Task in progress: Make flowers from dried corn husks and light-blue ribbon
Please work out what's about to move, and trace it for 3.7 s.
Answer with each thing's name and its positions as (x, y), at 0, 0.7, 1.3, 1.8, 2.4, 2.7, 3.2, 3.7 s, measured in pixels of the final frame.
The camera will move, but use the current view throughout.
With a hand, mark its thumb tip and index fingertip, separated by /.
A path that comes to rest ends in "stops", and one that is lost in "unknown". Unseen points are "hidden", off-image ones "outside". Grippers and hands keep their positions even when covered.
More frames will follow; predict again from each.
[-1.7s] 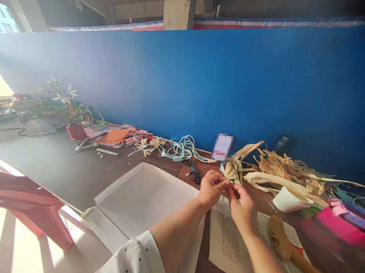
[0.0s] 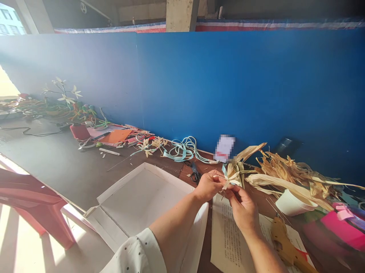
left hand: (235, 187)/(226, 183) (232, 183)/(227, 185) (230, 180)/(222, 184) (230, 181)/(220, 181) (232, 183)/(221, 182) stops

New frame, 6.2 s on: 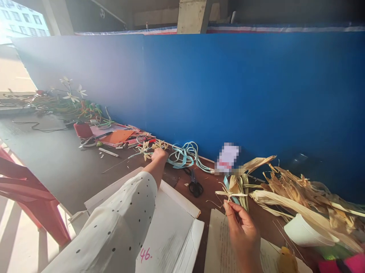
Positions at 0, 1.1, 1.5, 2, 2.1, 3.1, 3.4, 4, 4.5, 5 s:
corn husk flower on a thin wire: (230, 195) (229, 194) (229, 194) (231, 194) (231, 195) (222, 196) (222, 194) (227, 194) (231, 192) (234, 193)
husk flower sprig with trailing light-blue ribbon: (161, 146) (162, 145) (165, 142) (188, 140) (196, 146) (219, 185) (223, 184) (223, 186) stops
right hand: (226, 206)/(226, 204) (227, 205)/(226, 204) (227, 205)/(226, 203) (228, 205)/(227, 202) (229, 206)/(228, 201) (218, 206)/(216, 202) (219, 205)/(217, 198) (223, 204)/(220, 197) (223, 203)/(221, 193) (228, 205)/(223, 198)

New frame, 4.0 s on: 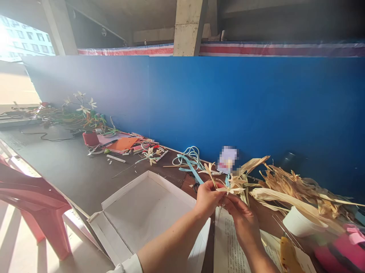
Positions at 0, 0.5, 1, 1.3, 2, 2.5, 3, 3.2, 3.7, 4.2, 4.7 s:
husk flower sprig with trailing light-blue ribbon: (225, 180) (226, 182) (227, 182) (228, 182) (228, 182) (229, 183) (235, 185) (235, 185) (235, 185) (236, 186) (248, 185)
left hand: (227, 191)/(223, 190) (227, 190)/(224, 189) (232, 188)/(226, 191) (231, 190)/(226, 194) (230, 189)/(224, 193) (226, 189)/(224, 192) (221, 189)/(221, 190) (221, 191)/(222, 192) (220, 191)/(222, 191) (218, 194)/(219, 193) (199, 177)/(199, 177)
right hand: (226, 198)/(223, 193) (226, 198)/(224, 190) (231, 198)/(226, 193) (231, 199)/(226, 193) (229, 200)/(225, 193) (230, 200)/(226, 194) (234, 200)/(231, 195) (234, 200)/(231, 195) (234, 201)/(231, 196) (234, 201)/(233, 196) (245, 199)/(244, 196)

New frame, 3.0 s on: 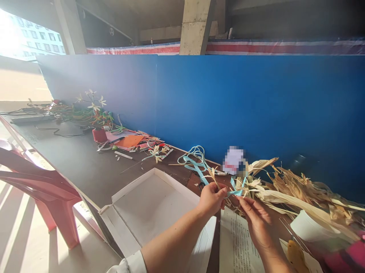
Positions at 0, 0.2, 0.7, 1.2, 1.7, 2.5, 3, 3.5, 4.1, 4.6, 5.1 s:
husk flower sprig with trailing light-blue ribbon: (242, 186) (242, 186) (242, 186) (243, 186) (255, 186) (268, 188) (265, 187) (260, 185) (257, 185) stops
husk flower sprig with blue-wrapped stem: (156, 153) (156, 153) (156, 153) (156, 153) (156, 153) (156, 153) (156, 153) (156, 153) (156, 153) (148, 136) (131, 124)
left hand: (228, 189)/(228, 190) (228, 191)/(229, 192) (227, 191)/(228, 191) (225, 194)/(225, 193) (205, 176)/(205, 176) (221, 206)/(220, 202) (219, 202)/(219, 204) (168, 166)/(170, 167) (146, 163)/(146, 162) (139, 149)/(139, 150) (123, 140)/(124, 142)
right hand: (241, 200)/(237, 195) (241, 200)/(238, 196) (240, 201)/(238, 196) (241, 201)/(239, 197) (253, 200)/(251, 197) (261, 199)/(261, 198) (257, 198)/(257, 197) (252, 199)/(253, 197) (250, 200)/(251, 199) stops

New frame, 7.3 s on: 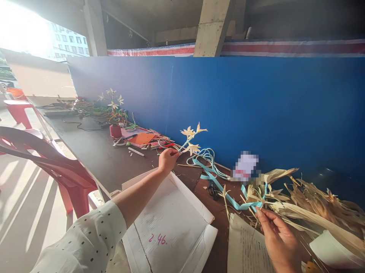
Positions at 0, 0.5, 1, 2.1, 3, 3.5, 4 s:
husk flower sprig with blue-wrapped stem: (189, 140) (191, 142) (187, 140) (164, 138) (158, 143) stops
left hand: (180, 153)/(178, 154) (179, 154)/(177, 155) (178, 152)/(176, 153) (169, 150)/(166, 149) (165, 155)/(162, 155) (180, 150)/(179, 146) (248, 199)/(248, 199)

